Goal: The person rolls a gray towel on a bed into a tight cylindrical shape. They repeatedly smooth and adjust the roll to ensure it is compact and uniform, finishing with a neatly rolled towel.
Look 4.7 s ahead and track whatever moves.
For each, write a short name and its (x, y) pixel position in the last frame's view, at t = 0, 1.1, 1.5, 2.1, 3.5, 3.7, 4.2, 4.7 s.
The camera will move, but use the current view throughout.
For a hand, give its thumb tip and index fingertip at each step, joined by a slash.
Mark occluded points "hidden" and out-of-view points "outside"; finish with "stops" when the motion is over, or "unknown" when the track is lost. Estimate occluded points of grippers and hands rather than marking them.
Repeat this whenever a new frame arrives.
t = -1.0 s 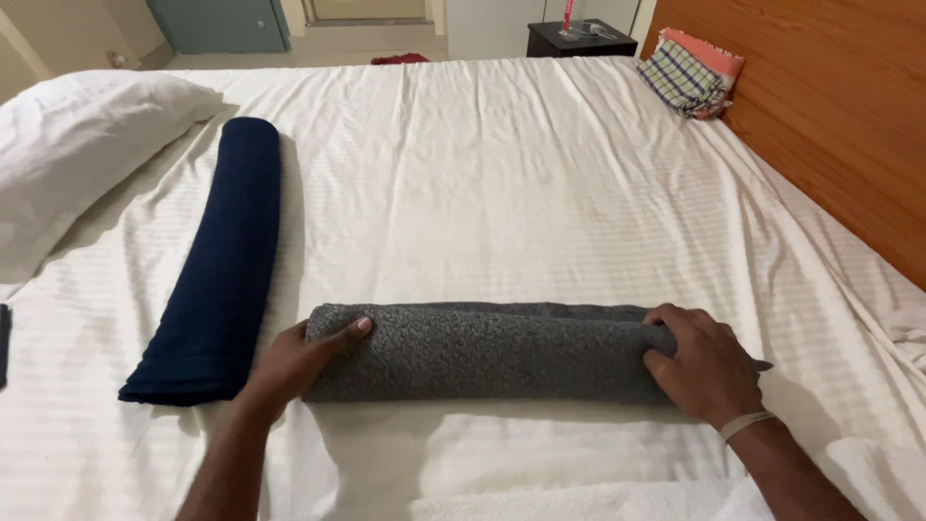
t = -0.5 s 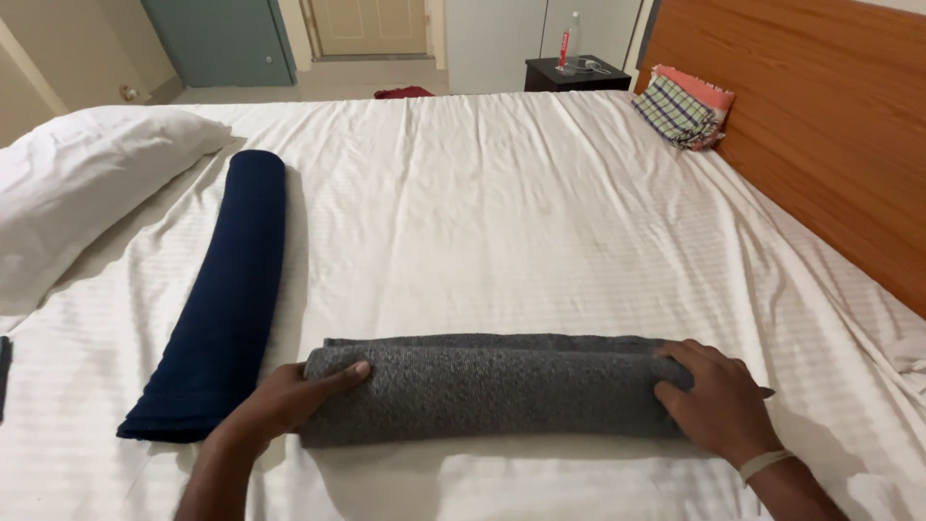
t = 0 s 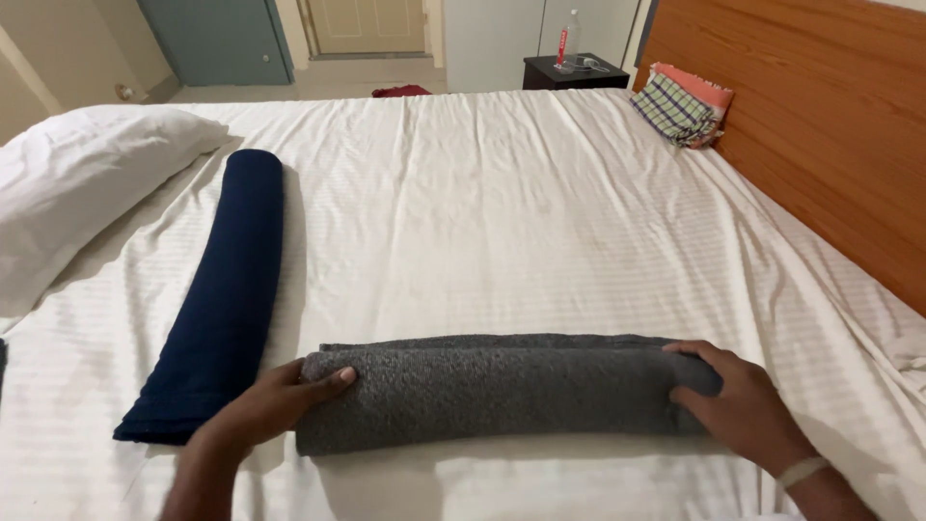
gray towel: (506, 391) (517, 441) (500, 400) (520, 378) (539, 388) (532, 311) (518, 346) (516, 344)
left hand: (353, 375)/(338, 385) (305, 501)/(321, 465) (327, 395)/(323, 391) (406, 345)/(381, 324) (396, 415)/(391, 383) (382, 342)/(377, 308) (358, 389)/(370, 337) (351, 388)/(372, 318)
right hand: (672, 392)/(672, 356) (723, 498)/(701, 444) (686, 395)/(670, 361) (612, 333)/(611, 317) (675, 384)/(657, 354) (667, 350)/(659, 325) (659, 390)/(651, 336) (638, 399)/(626, 314)

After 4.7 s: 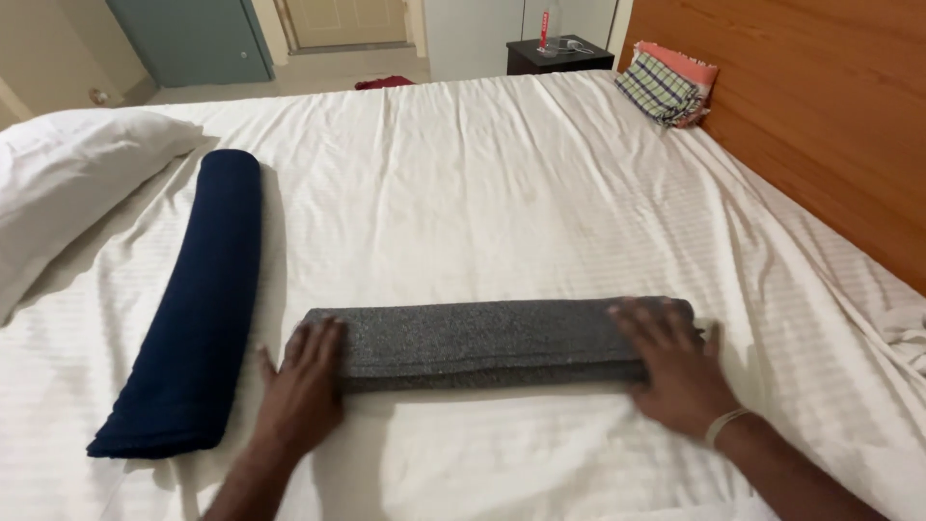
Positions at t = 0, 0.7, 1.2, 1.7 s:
gray towel: (499, 343) (510, 366) (502, 396) (515, 409)
left hand: (333, 396)/(352, 323) (332, 400)/(334, 419) (388, 391)/(391, 404) (446, 439)/(437, 439)
right hand: (626, 392)/(611, 306) (683, 235)/(689, 233) (605, 361)/(618, 375) (582, 340)/(578, 338)

